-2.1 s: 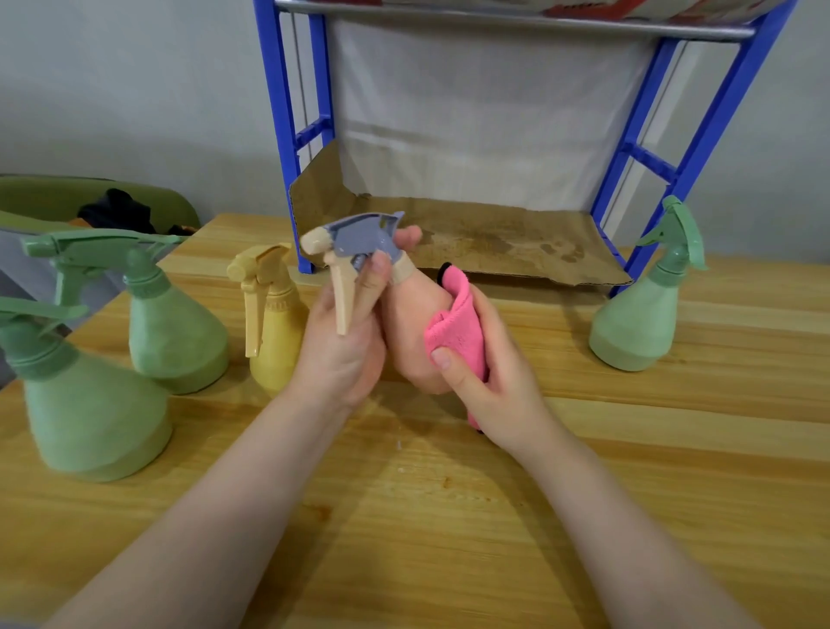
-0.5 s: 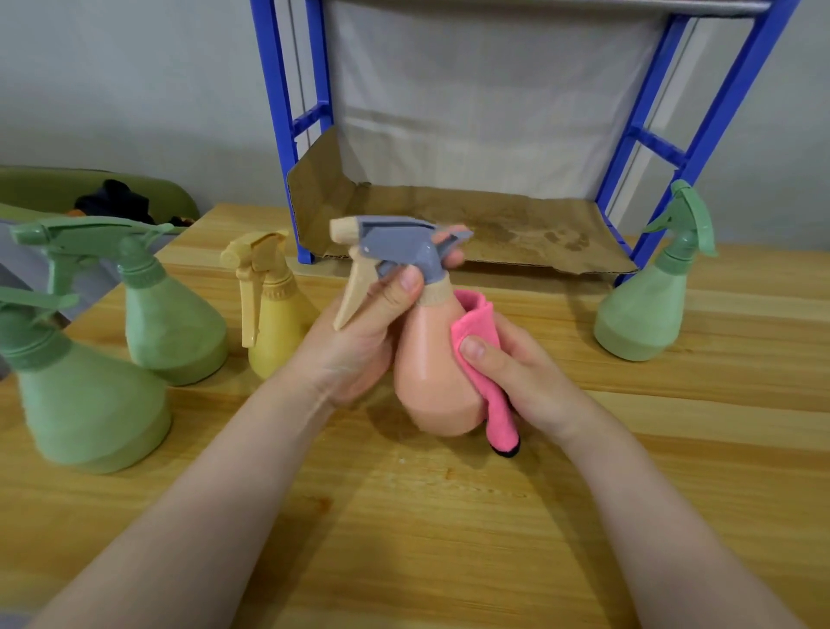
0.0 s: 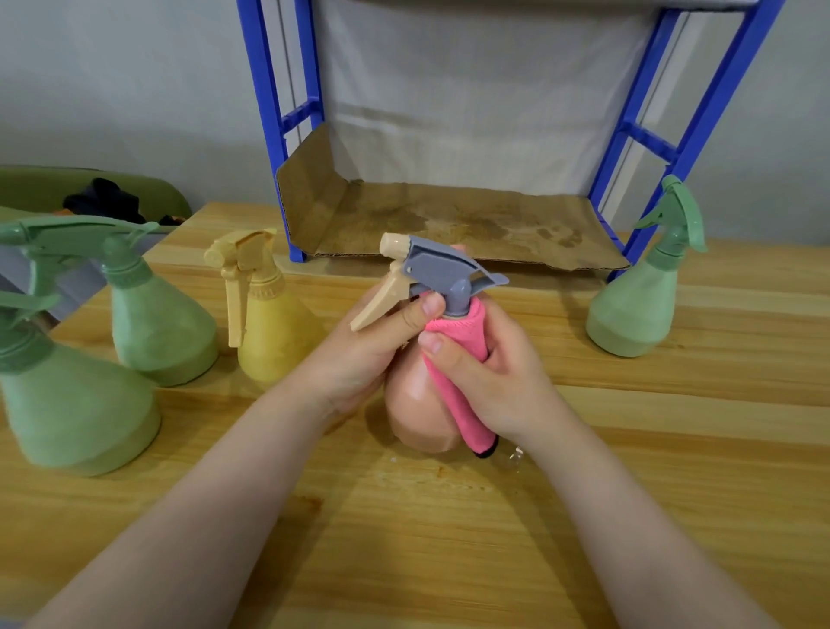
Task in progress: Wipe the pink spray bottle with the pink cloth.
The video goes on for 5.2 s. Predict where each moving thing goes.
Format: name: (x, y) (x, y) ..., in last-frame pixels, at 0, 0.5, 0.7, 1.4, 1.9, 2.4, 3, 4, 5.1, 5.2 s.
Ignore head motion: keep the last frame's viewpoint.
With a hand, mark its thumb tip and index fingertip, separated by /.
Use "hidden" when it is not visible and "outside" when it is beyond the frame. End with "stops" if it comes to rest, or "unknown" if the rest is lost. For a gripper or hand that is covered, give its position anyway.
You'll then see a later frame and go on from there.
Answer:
pink spray bottle: (425, 376) (465, 332) (450, 332) (413, 305) (437, 352) (434, 338) (414, 307) (429, 300) (393, 280) (392, 277)
pink cloth with black trim: (460, 370) (470, 314) (460, 337) (454, 346) (457, 339) (452, 337) (462, 352) (453, 345) (443, 361) (443, 364)
left hand: (455, 296)/(461, 271) (489, 313)/(482, 288) (458, 291)/(471, 288) (363, 223)/(405, 208) (452, 279)/(477, 284) (441, 285)/(467, 276) (427, 266)/(418, 238) (419, 248)/(418, 244) (342, 222)/(372, 215) (330, 216)/(371, 210)
right hand: (425, 335)/(426, 298) (441, 307)/(462, 301) (425, 318)/(448, 297) (418, 344)/(450, 270) (418, 321)/(433, 295) (411, 328)/(438, 286) (422, 354)/(450, 284) (407, 346)/(460, 283) (407, 363)/(448, 280) (407, 365)/(447, 281)

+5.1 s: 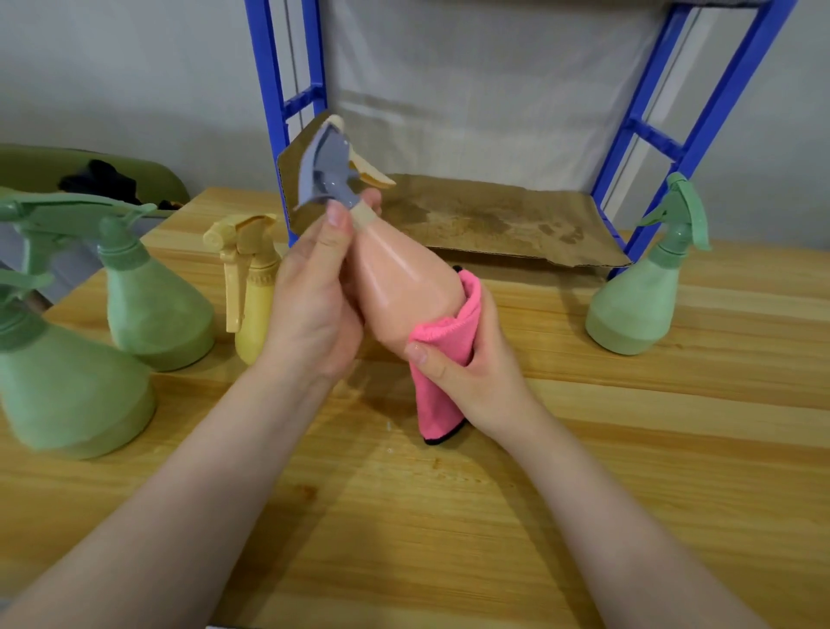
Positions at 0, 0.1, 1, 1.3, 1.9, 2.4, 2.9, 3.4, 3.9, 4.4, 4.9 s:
pink spray bottle: (396, 270) (395, 266) (419, 361) (437, 345) (388, 287) (385, 275) (407, 338) (439, 368) (442, 366) stops
pink cloth with black trim: (444, 353) (443, 355) (449, 383) (452, 363) (451, 372) (460, 362) (527, 305) (508, 323) (509, 330) (498, 343) (535, 373)
left hand: (345, 208)/(376, 203) (333, 202)/(375, 197) (443, 286)/(468, 263) (452, 285)/(467, 280) (330, 200)/(361, 182) (317, 194)/(351, 175) (429, 265)/(442, 270) (478, 300)/(490, 284) (469, 289)/(482, 274) (459, 284)/(475, 268) (460, 279)/(469, 287)
right hand: (407, 353)/(450, 272) (407, 356)/(449, 273) (418, 315)/(426, 297) (405, 325)/(423, 292) (415, 372)/(434, 278) (464, 300)/(442, 281) (561, 237)/(517, 225) (497, 271)/(527, 274) (535, 254)/(519, 286) (493, 266)/(492, 316) (505, 278)/(507, 351)

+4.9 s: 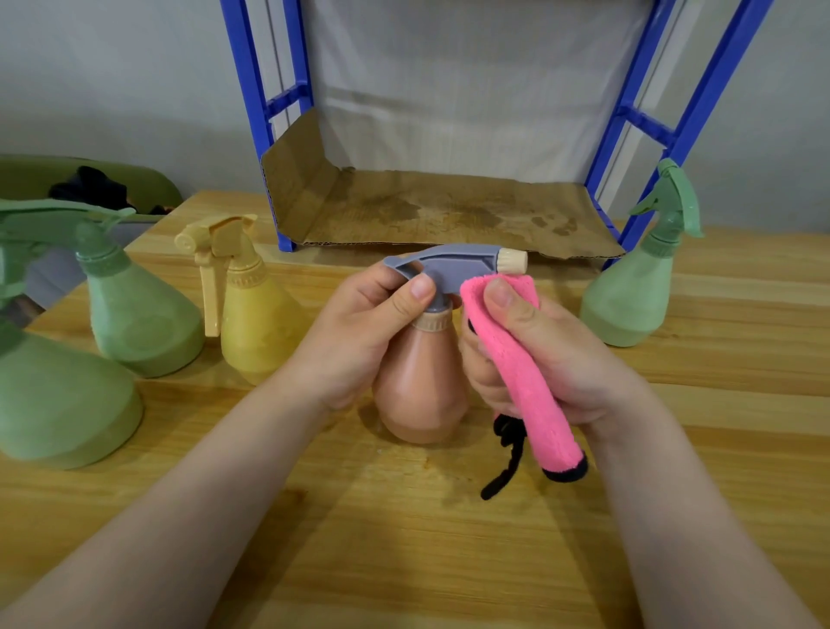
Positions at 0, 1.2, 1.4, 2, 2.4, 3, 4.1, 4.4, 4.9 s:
pink spray bottle: (425, 361) (407, 349) (397, 381) (400, 331) (413, 285) (434, 309) (422, 281) (416, 286) (397, 312)
pink cloth with black trim: (519, 370) (485, 338) (482, 353) (501, 315) (493, 319) (482, 319) (489, 353) (486, 368) (502, 325)
left hand: (439, 275)/(452, 283) (421, 291)/(438, 301) (394, 297)/(440, 296) (400, 260)/(426, 239) (438, 289)/(429, 261) (450, 310)/(455, 292) (427, 278)/(424, 255) (424, 272)/(419, 252) (394, 260)/(386, 228)
right hand: (486, 272)/(489, 348) (480, 287)/(473, 300) (490, 294)/(465, 307) (520, 255)/(513, 245) (512, 252)/(497, 248) (484, 248)/(493, 282) (452, 262)/(427, 322) (442, 264)/(435, 336) (509, 242)/(486, 284)

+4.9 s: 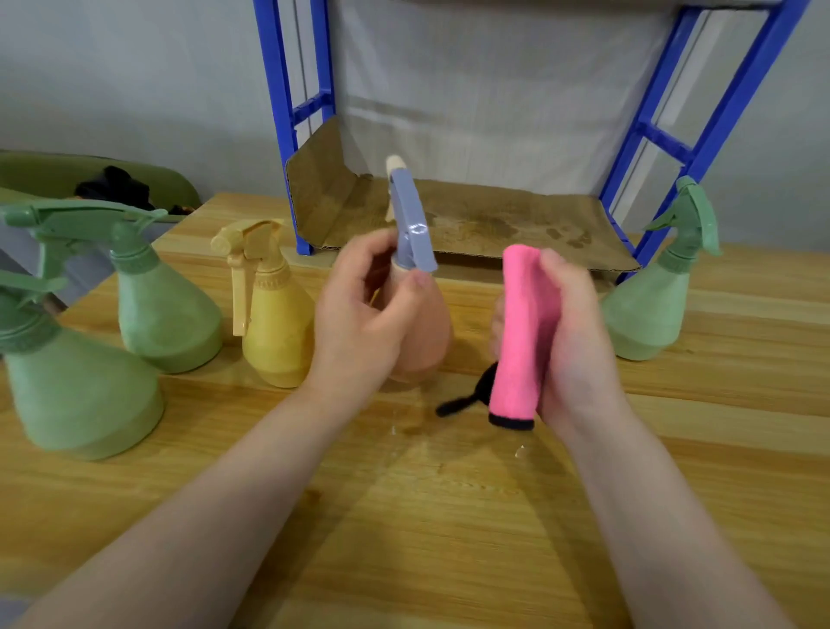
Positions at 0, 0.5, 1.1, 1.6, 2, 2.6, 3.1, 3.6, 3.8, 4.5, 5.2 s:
pink spray bottle: (418, 318) (395, 283) (416, 318) (423, 322) (414, 317) (439, 343) (466, 345) (616, 348) (683, 348) (705, 341) (714, 342)
pink cloth with black trim: (521, 335) (425, 390) (464, 419) (449, 406) (436, 427) (497, 325) (559, 415) (658, 457) (728, 448) (756, 417) (778, 434)
left hand: (417, 267)/(410, 236) (355, 222)/(355, 203) (423, 244)/(406, 204) (430, 259)/(414, 212) (410, 243)/(397, 212) (454, 289)/(458, 256) (487, 289)/(487, 259) (655, 289)/(663, 278) (729, 287)/(734, 298) (753, 295)/(755, 277) (677, 329)/(675, 297)
right hand: (531, 253)/(507, 294) (450, 307)/(432, 299) (450, 292)/(416, 333) (463, 299)/(437, 298) (452, 296)/(408, 325) (489, 286)/(487, 284) (476, 364)/(497, 309) (607, 357)/(645, 347) (691, 365)/(702, 324) (721, 347)/(735, 311) (773, 339)/(765, 366)

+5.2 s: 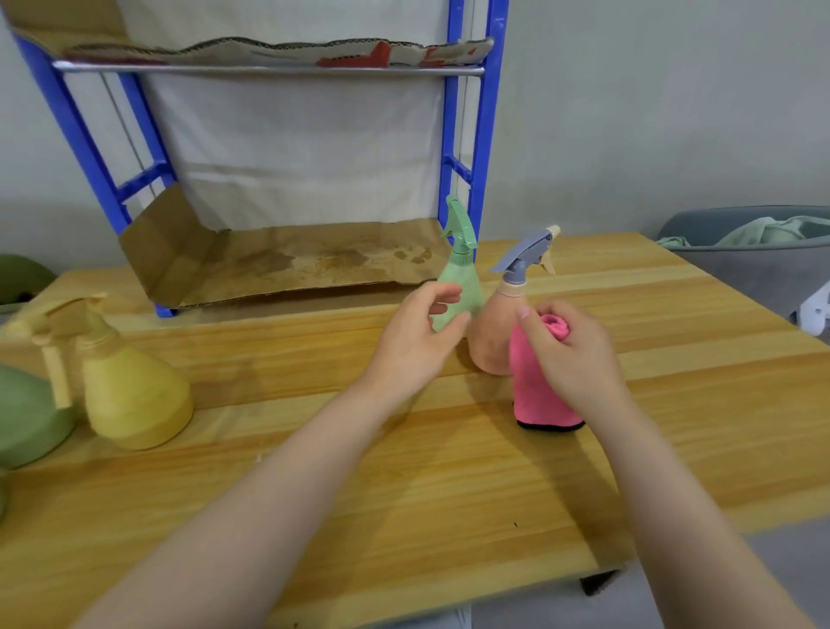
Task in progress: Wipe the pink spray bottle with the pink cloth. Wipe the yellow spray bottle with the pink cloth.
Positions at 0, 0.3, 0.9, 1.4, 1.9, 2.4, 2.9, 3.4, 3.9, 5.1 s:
pink cloth with black trim: (539, 376) (445, 390) (259, 401) (256, 401) (281, 392) (285, 337) (317, 331) (289, 359) (262, 342) (264, 360)
yellow spray bottle: (124, 381) (124, 381) (124, 381) (124, 386) (120, 388) (212, 347) (247, 355) (262, 369) (263, 378) (260, 384)
left hand: (465, 315)/(461, 291) (343, 354)/(349, 334) (120, 443)/(123, 418) (105, 362)/(82, 340) (103, 342)/(95, 352) (191, 296)/(188, 291) (227, 315)/(227, 298) (251, 330)/(253, 307) (258, 327)/(252, 318) (233, 318)/(258, 300)
right hand: (521, 309)/(524, 329) (421, 304)/(445, 342) (269, 389)/(259, 345) (265, 363)/(255, 343) (254, 370)/(283, 340) (298, 314)/(291, 273) (326, 305)/(307, 300) (281, 313)/(258, 308) (247, 328)/(264, 298) (255, 324)/(234, 319)

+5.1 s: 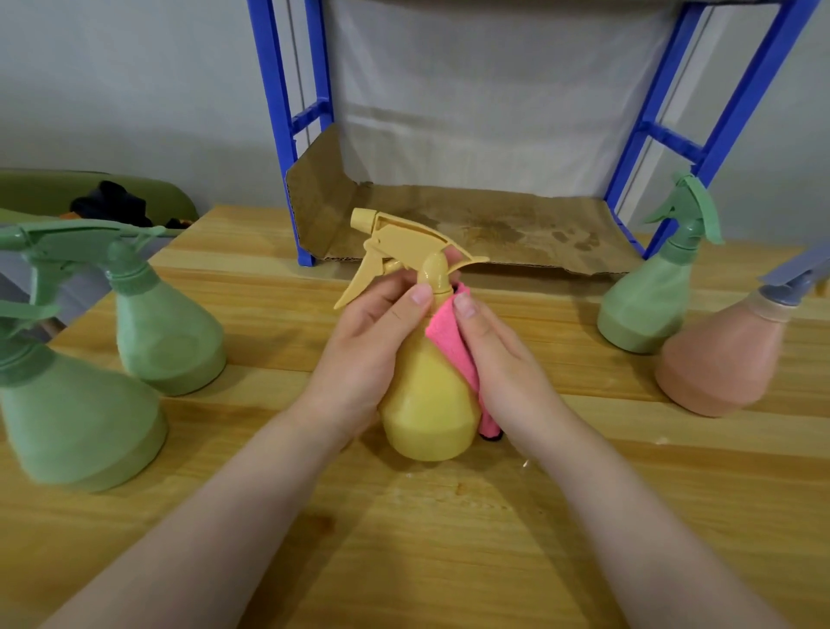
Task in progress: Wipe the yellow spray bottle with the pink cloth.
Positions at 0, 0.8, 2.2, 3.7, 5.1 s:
pink cloth with black trim: (458, 348) (449, 374) (461, 335) (444, 349) (444, 359)
yellow spray bottle: (427, 368) (380, 325) (428, 368) (425, 383) (415, 393)
left hand: (427, 288)/(452, 269) (336, 236)/(368, 225) (464, 315)/(468, 283) (437, 276)/(464, 314) (432, 277)/(456, 273)
right hand: (456, 301)/(429, 289) (444, 309)/(405, 304) (425, 323)/(445, 281) (417, 352)/(413, 292) (416, 344)/(411, 305)

